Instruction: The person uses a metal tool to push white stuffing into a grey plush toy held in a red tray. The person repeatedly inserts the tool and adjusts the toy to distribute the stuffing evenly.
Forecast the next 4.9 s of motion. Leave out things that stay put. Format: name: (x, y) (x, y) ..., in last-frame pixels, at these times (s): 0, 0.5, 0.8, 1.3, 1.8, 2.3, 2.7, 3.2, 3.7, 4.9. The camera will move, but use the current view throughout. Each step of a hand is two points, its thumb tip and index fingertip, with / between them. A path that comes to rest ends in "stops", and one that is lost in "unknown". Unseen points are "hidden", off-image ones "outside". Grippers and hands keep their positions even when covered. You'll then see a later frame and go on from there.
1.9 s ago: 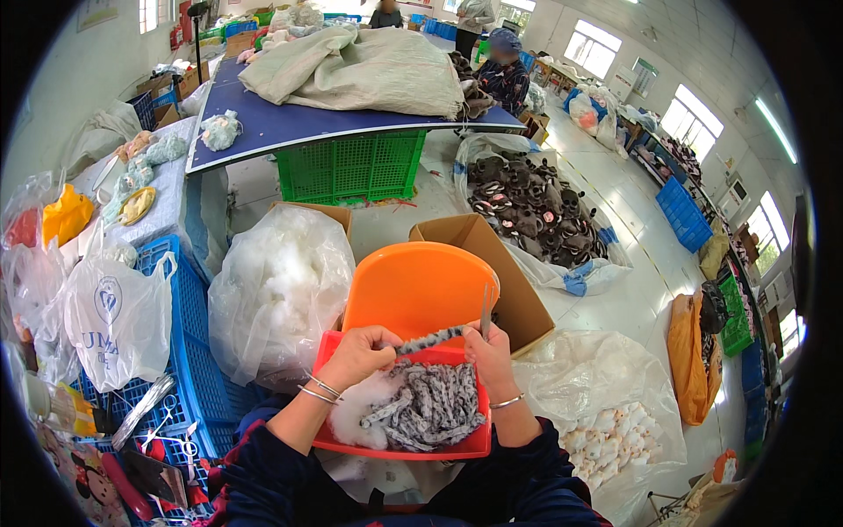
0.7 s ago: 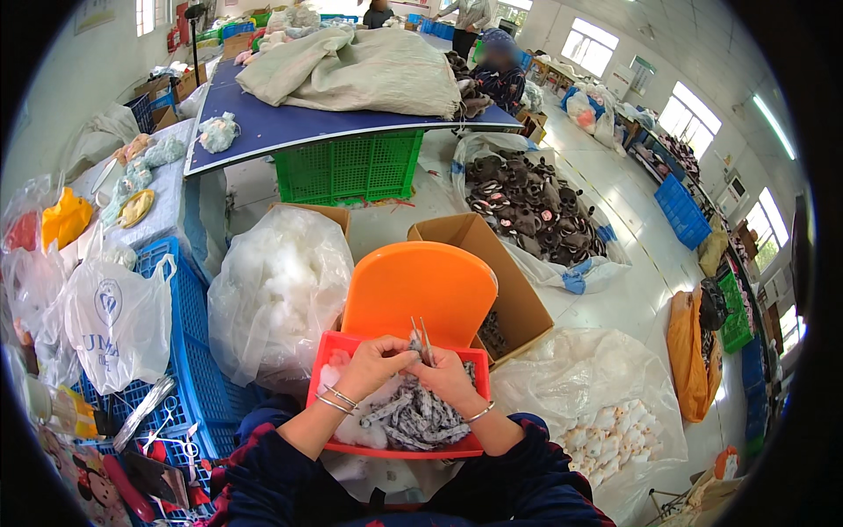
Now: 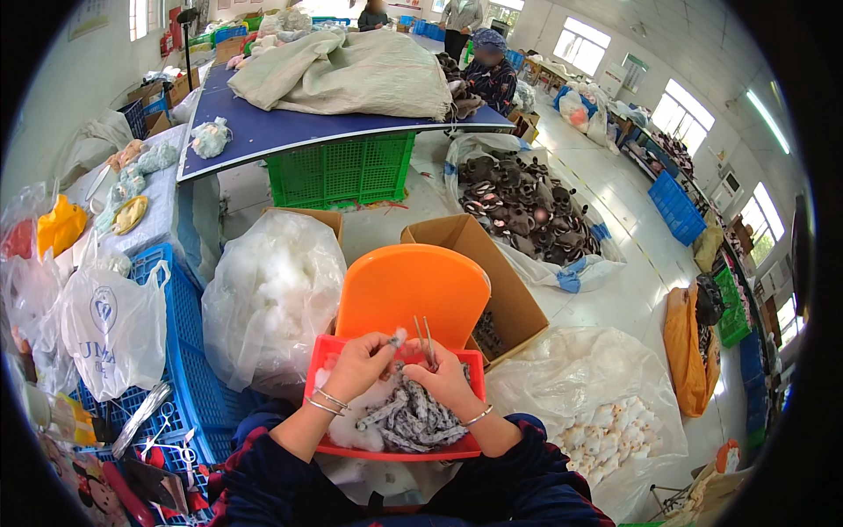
metal tweezers: (425, 343) (419, 345) (415, 346) (413, 348) (416, 346) (415, 344) (415, 344) (408, 350) (416, 331) (415, 348)
grey striped plush tube: (395, 345) (396, 367) (395, 367) (398, 368) (401, 368) (401, 368) (402, 367) (400, 365) (384, 340) (384, 341)
left hand: (395, 348)/(398, 353) (401, 370)/(396, 363) (401, 372)/(394, 363) (401, 371)/(393, 366) (406, 370)/(399, 371) (403, 366)/(399, 372) (406, 369)/(402, 375) (403, 364)/(399, 373) (384, 334)/(392, 337) (381, 330)/(389, 339)
right hand: (405, 367)/(404, 348) (408, 366)/(409, 363) (408, 369)/(407, 362) (408, 369)/(407, 363) (411, 371)/(409, 367) (410, 370)/(411, 370) (410, 370)/(411, 368) (406, 370)/(408, 363) (432, 348)/(428, 350) (430, 357)/(431, 356)

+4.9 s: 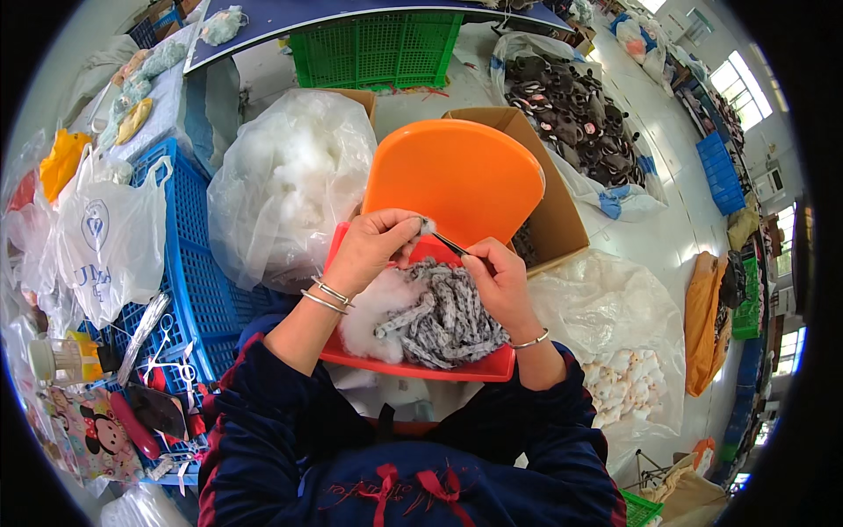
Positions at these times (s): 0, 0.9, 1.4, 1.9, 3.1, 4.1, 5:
metal tweezers: (452, 246) (455, 255) (469, 243) (449, 249) (448, 247) (484, 238) (502, 214)
grey striped plush tube: (416, 235) (420, 247) (407, 240) (409, 238) (415, 236) (429, 246) (436, 257)
left hand: (414, 220)/(423, 233) (424, 240)/(426, 242) (410, 221)/(417, 233) (409, 217)/(419, 225) (414, 225)/(423, 227) (425, 243)/(422, 265) (433, 251)/(429, 271)
right hand: (468, 260)/(469, 259) (468, 267)/(474, 263) (482, 262)/(487, 254) (462, 267)/(467, 255) (464, 261)/(470, 261) (467, 257)/(469, 246) (477, 237)/(474, 244)

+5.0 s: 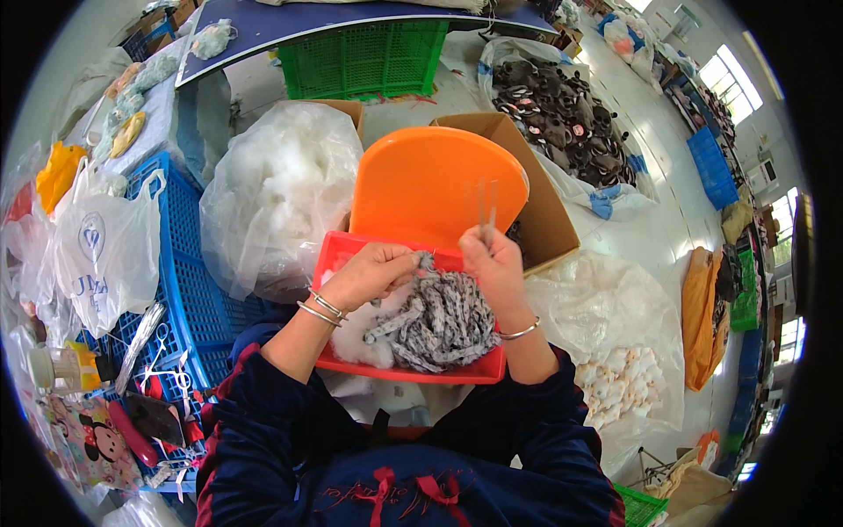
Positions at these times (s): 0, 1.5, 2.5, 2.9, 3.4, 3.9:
metal tweezers: (486, 217) (450, 233) (452, 232) (447, 233) stops
right hand: (462, 241)/(459, 248) (434, 256)/(432, 261) (437, 255)/(433, 261) (433, 259)/(430, 263) (435, 258)/(431, 266) (430, 264)/(428, 268)

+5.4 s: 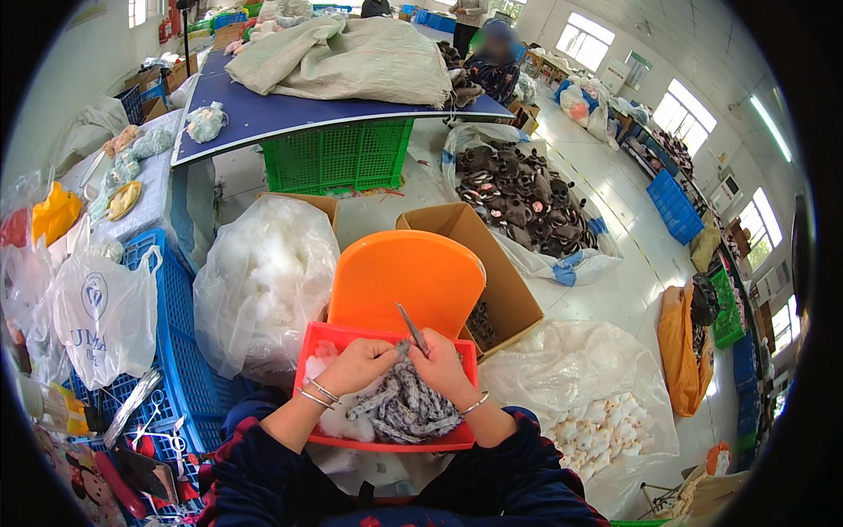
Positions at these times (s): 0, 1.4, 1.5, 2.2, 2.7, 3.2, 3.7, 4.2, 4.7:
metal tweezers: (412, 329) (442, 312) (444, 311) (459, 303) (472, 303) (484, 302) (385, 370) (388, 357) (453, 317)
grey striped plush tube: (402, 349) (410, 344) (412, 342) (413, 335) (456, 304) hidden hidden hidden hidden
left hand: (396, 354)/(388, 368) (393, 348)/(388, 365) (393, 348)/(386, 365) (385, 345)/(376, 352) (377, 335)/(377, 338) (373, 322)/(372, 330) (362, 315)/(365, 319) (366, 323)/(366, 327) (375, 361)/(372, 361)
right hand: (409, 349)/(413, 346) (424, 333)/(427, 343) (428, 330)/(431, 340) (443, 323)/(447, 332) (491, 300)/(489, 300) (469, 311)/(466, 315) (390, 384)/(396, 374) (395, 373)/(387, 357) (431, 328)/(432, 326)

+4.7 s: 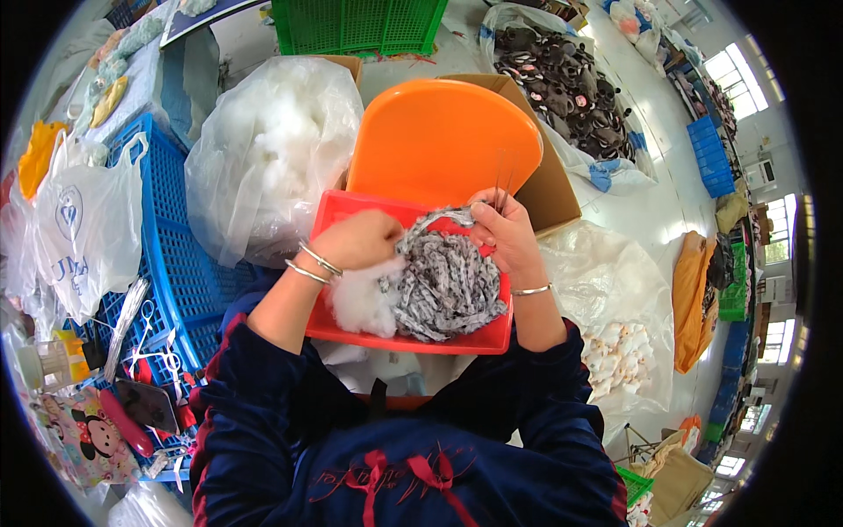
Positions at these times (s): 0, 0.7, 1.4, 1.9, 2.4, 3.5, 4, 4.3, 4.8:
metal tweezers: (501, 195) (457, 190) (445, 212) (447, 215) (445, 224) (446, 191) (444, 190) (448, 191) (438, 211)
grey striped plush tube: (441, 216) (391, 197) (382, 168) (385, 172) (390, 173) (420, 141) (418, 144) (421, 144) (404, 162)
left hand: (402, 241)/(397, 240) (431, 209)/(422, 213) (409, 203)/(409, 201) (414, 203)/(400, 218) (418, 211)/(403, 229) unknown
right hand: (474, 205)/(474, 203) (462, 208)/(460, 209) (464, 224)/(465, 222) (466, 226)/(471, 226) (464, 236)/(469, 234) (461, 206)/(461, 213) (457, 208)/(455, 214) (458, 207)/(455, 213) (451, 225)/(455, 227)

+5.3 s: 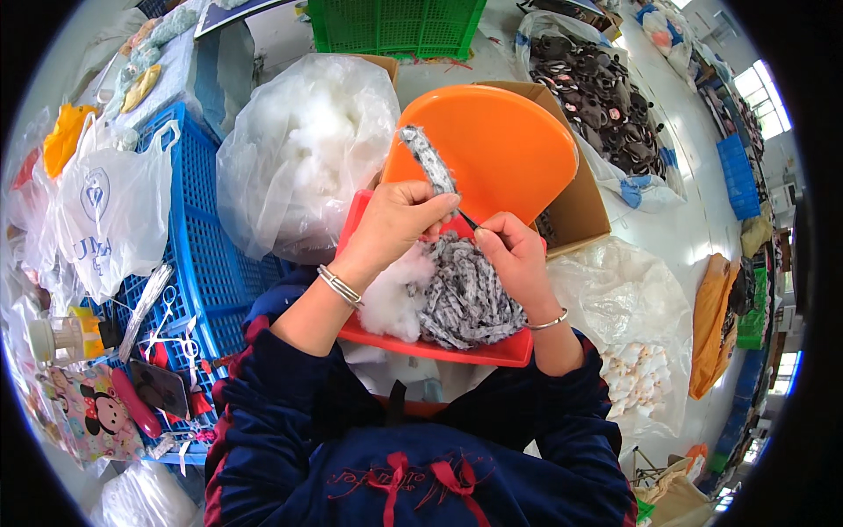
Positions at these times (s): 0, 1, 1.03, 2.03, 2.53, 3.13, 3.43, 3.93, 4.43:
metal tweezers: (469, 221) (478, 210) (481, 209) (512, 216) (512, 209) (514, 213) (532, 203) (511, 220) (506, 225)
grey striped plush tube: (432, 166) (416, 144) (427, 152) (450, 170) (452, 173) (450, 169) (468, 182) (454, 168) (437, 155)
tuft of white stuffing: hidden (451, 240) (454, 239) (481, 232) (475, 241) (479, 236) (494, 219) (482, 232) (475, 236)
left hand: (453, 199)/(440, 221) (426, 180)/(427, 190) (437, 192)/(437, 202) (460, 203)/(465, 214) (458, 204)/(461, 219) (455, 201)/(462, 212) (463, 215)/(471, 228) (453, 195)/(465, 207) (440, 182)/(452, 194)
right hand: (478, 235)/(481, 237) (461, 239)/(454, 230) (465, 238)/(458, 228) (482, 238)/(478, 220) (484, 229)/(476, 226) (486, 238)/(479, 232) (498, 217)/(490, 215) (480, 235)/(471, 230) (474, 248)/(465, 244)

